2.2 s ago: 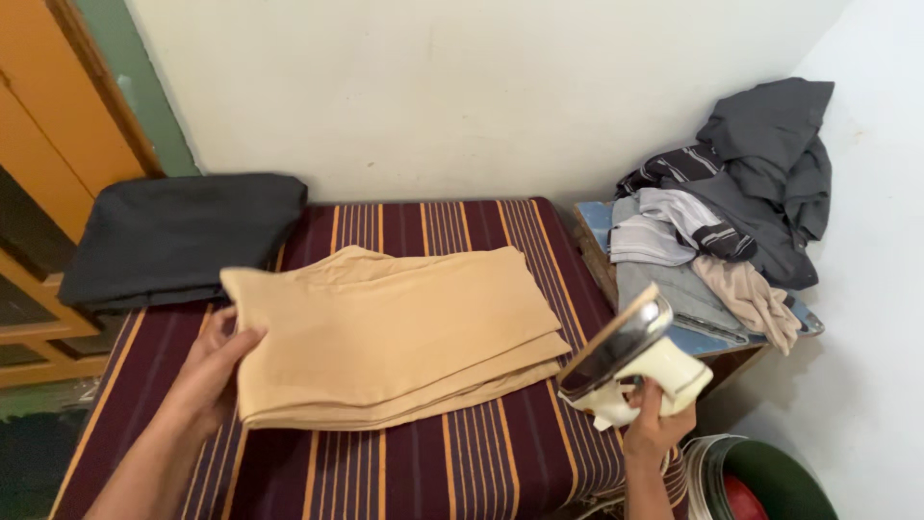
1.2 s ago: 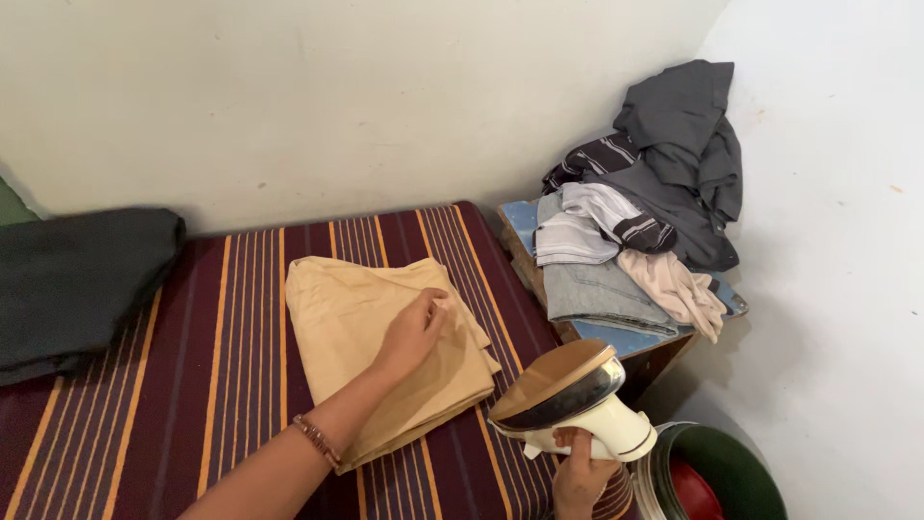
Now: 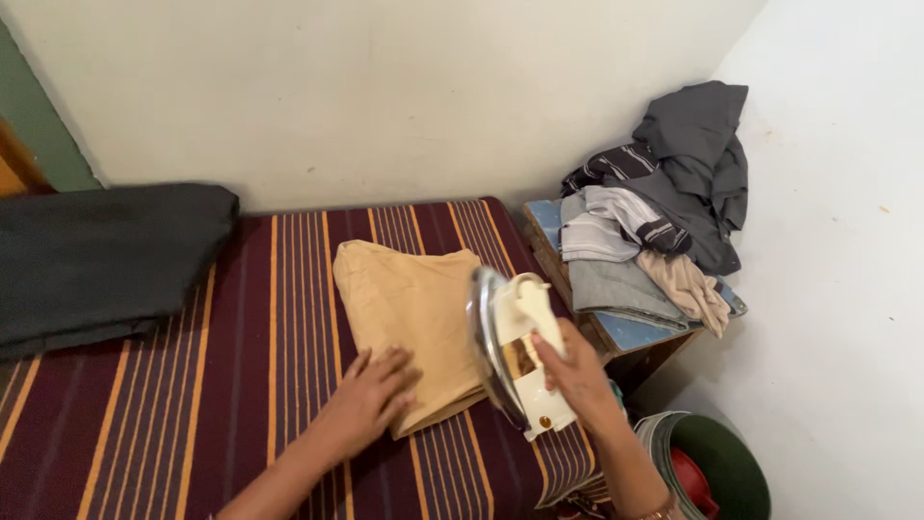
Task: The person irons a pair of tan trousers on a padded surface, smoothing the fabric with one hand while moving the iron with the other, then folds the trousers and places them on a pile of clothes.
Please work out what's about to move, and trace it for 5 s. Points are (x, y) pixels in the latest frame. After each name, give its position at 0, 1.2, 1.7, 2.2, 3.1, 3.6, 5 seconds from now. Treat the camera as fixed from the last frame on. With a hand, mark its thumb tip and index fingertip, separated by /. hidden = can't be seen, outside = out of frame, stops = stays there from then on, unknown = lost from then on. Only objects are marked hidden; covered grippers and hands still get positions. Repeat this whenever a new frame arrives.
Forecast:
cream and chrome clothes iron: (520, 351) (483, 342) (489, 319) (412, 312) (392, 312) (408, 330) (477, 279)
left hand: (416, 396)/(422, 368) (408, 418)/(410, 395) (409, 428)/(403, 393) (407, 415)/(395, 389) (396, 419)/(391, 401) (394, 429)/(392, 397) (408, 418)/(399, 399)
right hand: (533, 340)/(532, 339) (494, 316)/(515, 312) (490, 293)/(510, 285) (408, 290)/(425, 277) (388, 291)/(407, 280) (408, 311)/(423, 293) (485, 252)/(506, 252)

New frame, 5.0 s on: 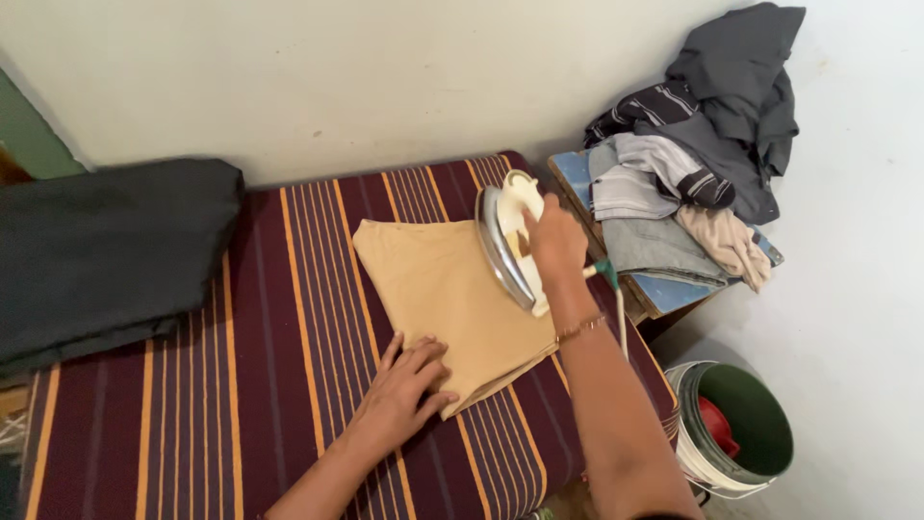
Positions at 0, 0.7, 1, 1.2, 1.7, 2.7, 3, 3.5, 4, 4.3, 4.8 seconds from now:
cream and chrome clothes iron: (514, 243) (530, 320) (509, 257) (514, 285) (454, 291) (504, 266) (516, 258) (527, 310) (524, 291) (513, 324) (473, 287)
left hand: (455, 400)/(442, 379) (449, 394)/(441, 371) (448, 398)/(442, 372) (447, 400)/(441, 376) (448, 396)/(446, 381) (454, 409)/(448, 385) (452, 416)/(450, 383) (453, 413)/(449, 383) (455, 419)/(450, 389) (455, 407)/(450, 385) (451, 421)/(449, 392)
right hand: (523, 213)/(545, 213) (537, 290)/(560, 277) (516, 229)/(536, 225) (520, 259)/(537, 244) (457, 265)/(476, 253) (511, 235)/(536, 230) (521, 232)/(540, 224) (538, 281)/(561, 274) (526, 267)/(546, 256) (518, 299)/(536, 281) (473, 270)/(487, 262)

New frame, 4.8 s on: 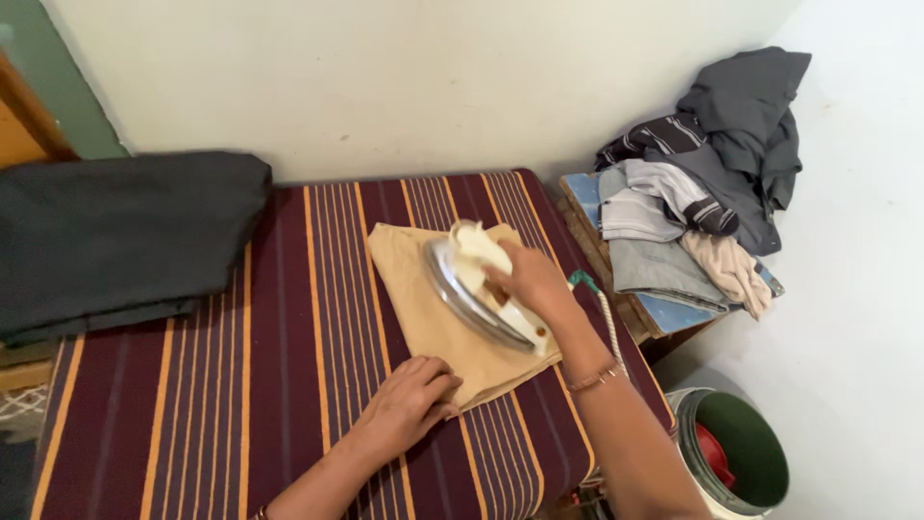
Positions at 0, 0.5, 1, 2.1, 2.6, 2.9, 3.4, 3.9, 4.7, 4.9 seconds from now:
cream and chrome clothes iron: (482, 286) (448, 285) (477, 318) (529, 320) (532, 267) (522, 329) (476, 263) (456, 289) (488, 276) (490, 239)
right hand: (483, 270)/(496, 264) (455, 261)/(471, 251) (481, 300)/(496, 282) (542, 293)/(566, 285) (539, 241)/(557, 233) (532, 315)/(542, 296) (478, 247)/(491, 229) (460, 269)/(471, 254) (500, 250)/(521, 243) (499, 215)/(519, 205)

